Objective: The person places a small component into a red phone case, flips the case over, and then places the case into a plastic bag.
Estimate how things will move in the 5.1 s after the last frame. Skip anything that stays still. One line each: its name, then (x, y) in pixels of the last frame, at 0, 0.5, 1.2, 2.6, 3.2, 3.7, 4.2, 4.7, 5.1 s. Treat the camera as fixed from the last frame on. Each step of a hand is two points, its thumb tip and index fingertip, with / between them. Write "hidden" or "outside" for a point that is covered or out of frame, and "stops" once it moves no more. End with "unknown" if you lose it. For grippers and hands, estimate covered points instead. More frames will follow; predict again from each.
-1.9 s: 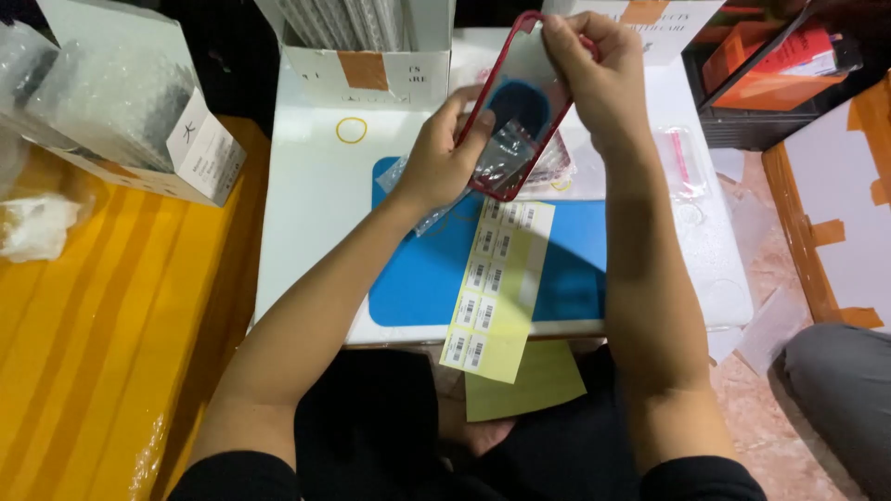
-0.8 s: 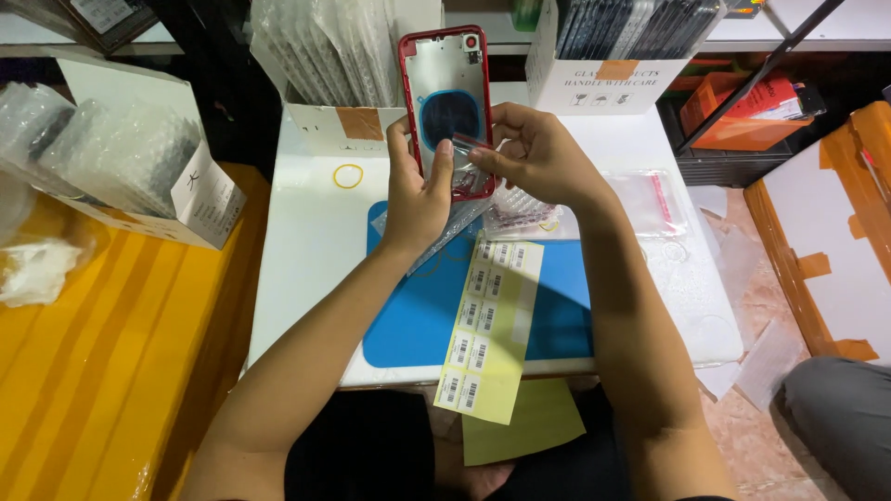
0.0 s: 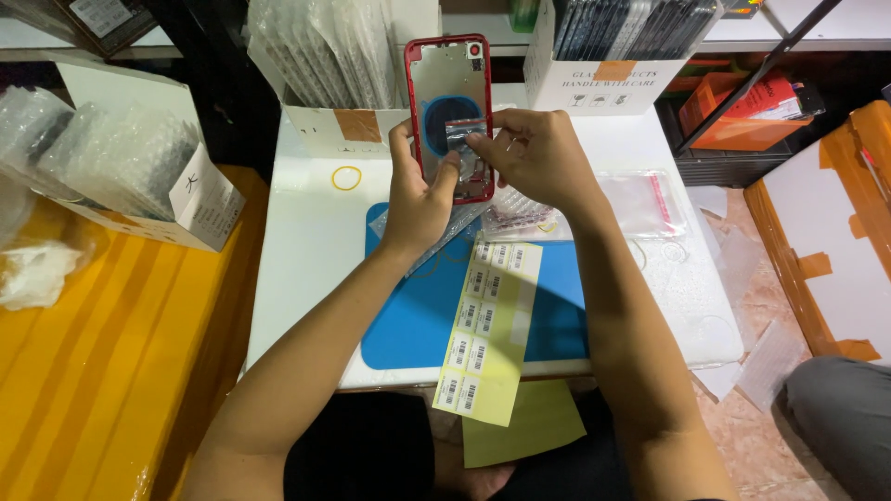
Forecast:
red phone back housing: (450, 120) (446, 121) (446, 120) (435, 122) (429, 116) (440, 118) (441, 119) (443, 106) (443, 107)
small clear bag of red parts: (466, 146) (462, 144) (460, 142) (464, 129) (512, 196) (510, 179) (508, 179) hidden hidden
clear bubble wrap sleeve: (448, 228) (445, 231) (445, 225) (449, 224) (455, 209) (435, 250) stops
left hand: (462, 159)/(437, 123) (450, 149)/(431, 125) (457, 156)/(430, 122) (433, 145)/(420, 128) (409, 135)/(414, 123) (432, 141)/(415, 118) (440, 145)/(417, 121) (448, 143)/(421, 114) (421, 137)/(418, 109)
right hand: (482, 140)/(483, 126) (463, 145)/(488, 155) (465, 141)/(481, 155) (484, 118)/(489, 121) (523, 178)/(502, 192) (502, 187)/(487, 165) (508, 160)/(492, 136) (480, 159)/(475, 138) (473, 139)/(484, 149)

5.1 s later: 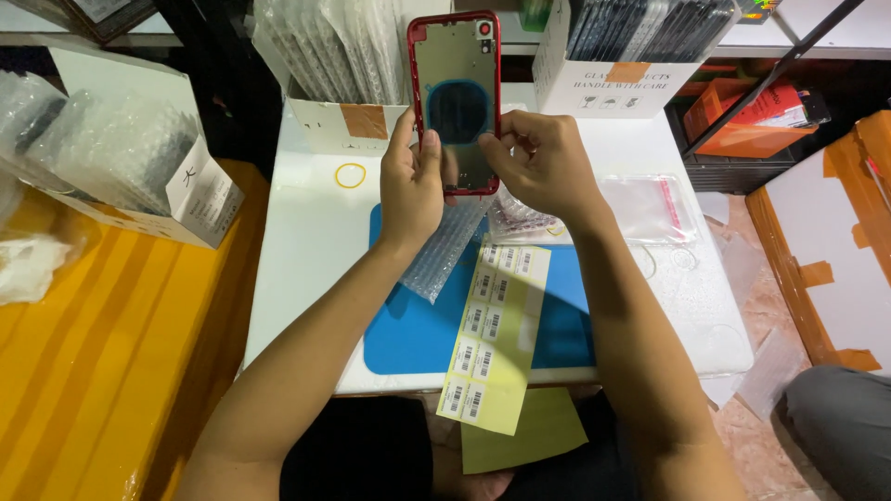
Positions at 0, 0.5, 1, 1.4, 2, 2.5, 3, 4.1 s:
red phone back housing: (455, 104) (469, 137) (510, 174) (448, 124) (461, 126) (488, 130) (484, 133) (496, 135)
left hand: (432, 135)/(429, 106) (456, 136)/(473, 137) (500, 170)/(512, 186) (443, 124)/(454, 149) (460, 140)/(477, 151) (482, 156)/(484, 106) (480, 144)/(483, 98) (493, 181)/(494, 106)
right hand: (486, 139)/(496, 150) (458, 166)/(478, 190) (524, 101)/(513, 176) (446, 190)/(468, 112) (463, 232)/(465, 76) (481, 166)/(469, 89) (455, 231)/(464, 88) (486, 182)/(537, 37)

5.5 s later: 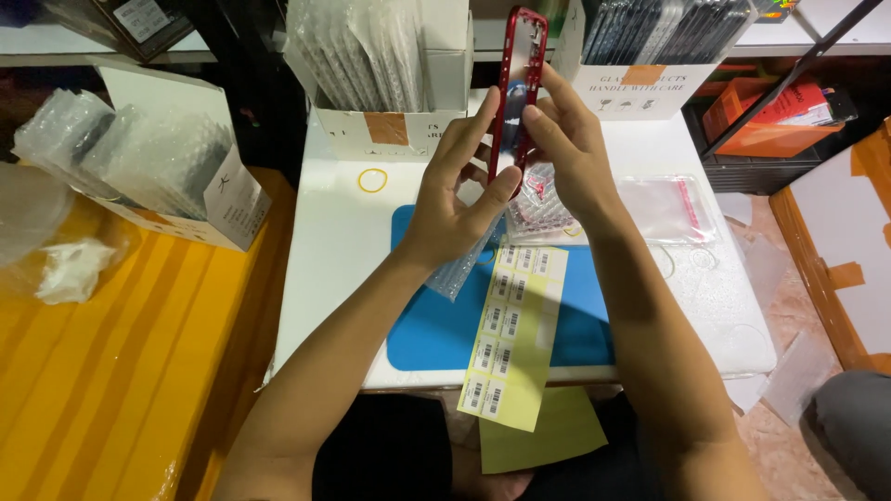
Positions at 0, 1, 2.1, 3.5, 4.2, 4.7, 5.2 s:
red phone back housing: (517, 103) (554, 124) (523, 111) (510, 123) (498, 139) (504, 154) (501, 145)
left hand: (515, 173)/(495, 96) (556, 224)/(546, 146) (529, 191)/(497, 111) (508, 157)/(528, 140) (498, 141)/(519, 189) (500, 147)/(518, 196) (506, 156)/(516, 179)
right hand: (529, 109)/(522, 65) (598, 107)/(528, 67) (536, 109)/(534, 47) (496, 214)/(517, 65) (474, 247)/(478, 132) (494, 252)/(496, 143) (495, 239)/(504, 122)

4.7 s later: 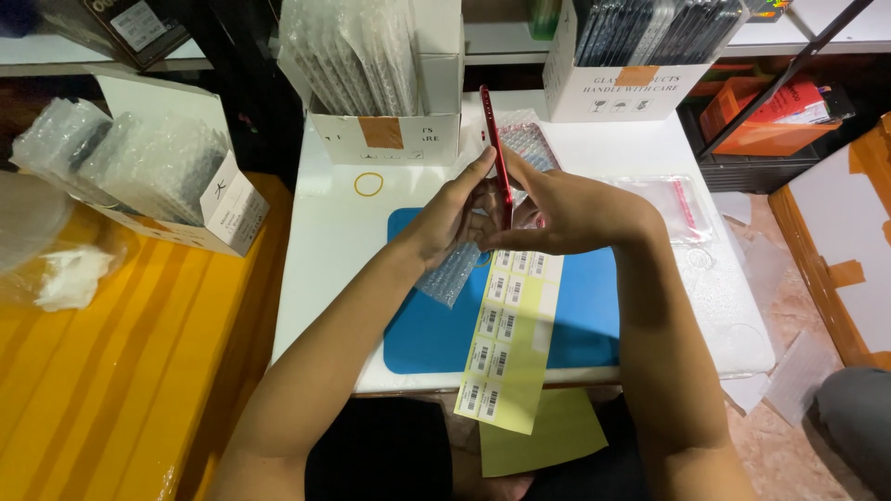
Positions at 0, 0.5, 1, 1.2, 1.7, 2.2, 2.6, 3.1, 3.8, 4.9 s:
red phone back housing: (497, 156) (492, 147) (525, 164) (530, 170) (517, 164) (514, 197) (513, 205) (524, 222) (531, 155) (522, 146)
left hand: (492, 149)/(512, 198) (498, 159)/(510, 181) (534, 229)/(528, 150) (538, 238)/(535, 150) (526, 238)/(519, 135) (537, 225)/(520, 137) (535, 214)/(523, 133) (521, 203)/(535, 135) (522, 188)/(501, 144) (500, 178)/(501, 146)
right hand: (488, 254)/(489, 145) (488, 241)/(496, 125) (518, 156)/(518, 73) (528, 155)/(521, 86) (511, 181)/(505, 109) (501, 231)/(488, 168) (515, 208)/(503, 181) (520, 206)/(513, 201) (540, 113)/(546, 79) (592, 83)/(563, 42)

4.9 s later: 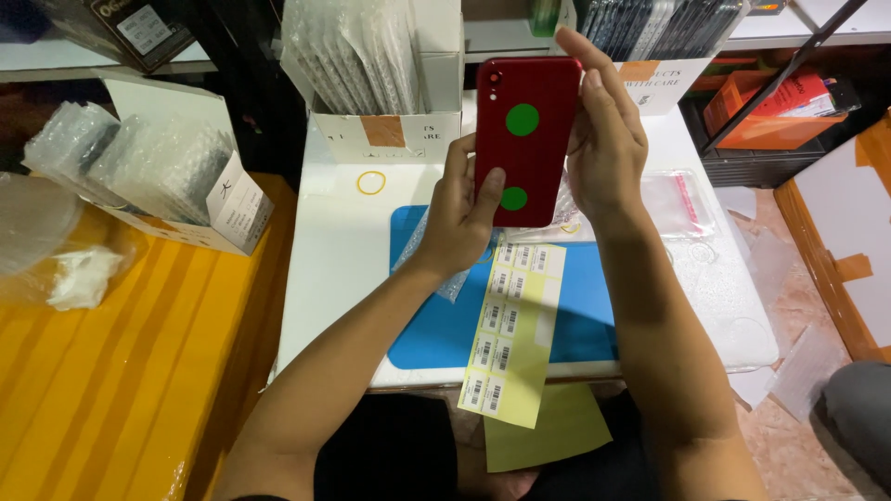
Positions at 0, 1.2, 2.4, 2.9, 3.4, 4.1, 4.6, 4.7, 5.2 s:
red phone back housing: (523, 141) (530, 159) (526, 152) (476, 122) (478, 130) (479, 120) (487, 129) (491, 136) (501, 158)
left hand: (501, 172)/(503, 141) (517, 183)/(509, 152) (511, 175)/(507, 146) (446, 129)/(457, 99) (455, 138)/(462, 111) (458, 130)/(469, 110) (474, 141)/(491, 130) (478, 144)/(497, 140) (500, 164)/(502, 128)
right hand: (592, 76)/(563, 37) (509, 129)/(551, 74) (517, 118)/(548, 72) (497, 179)/(516, 55) (485, 213)/(512, 64) (491, 209)/(508, 65) (505, 171)/(503, 68) (508, 168)/(500, 73) (500, 150)/(482, 94)

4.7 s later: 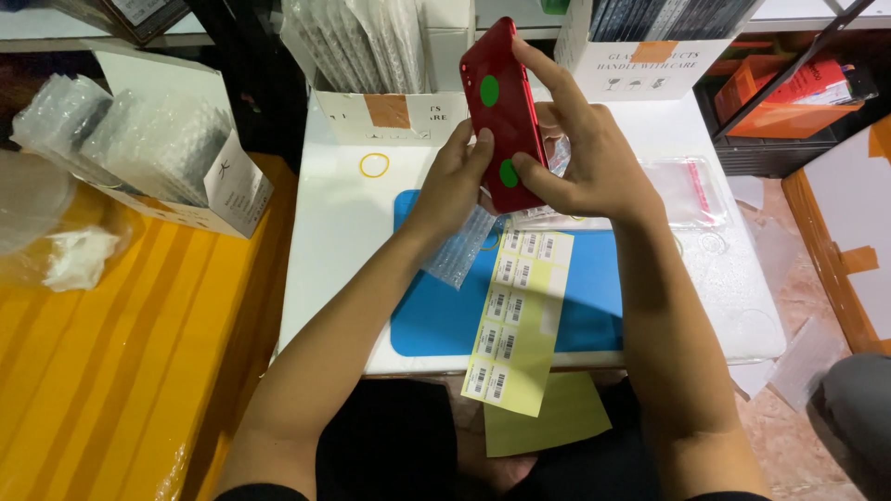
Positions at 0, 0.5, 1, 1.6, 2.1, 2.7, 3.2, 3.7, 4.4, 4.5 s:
red phone back housing: (503, 118) (512, 142) (499, 135) (519, 154) (517, 144) (513, 139) (541, 112) (530, 106) (536, 106) (540, 106)
left hand: (488, 127)/(507, 124) (512, 148)/(512, 111) (454, 141)/(541, 142) (511, 153)/(534, 140) (509, 141)/(511, 112) (493, 132)/(505, 110) (508, 145)/(534, 101) (508, 140)/(521, 94) (520, 154)/(531, 101) (526, 158)/(532, 100)
right hand: (521, 153)/(516, 50) (513, 134)/(496, 73) (506, 137)/(508, 61) (568, 79)/(569, 36) (549, 88)/(553, 50) (554, 77)/(549, 41) (587, 54)/(584, 23) (571, 71)/(579, 9) (548, 85)/(564, 21) (551, 83)/(563, 22)

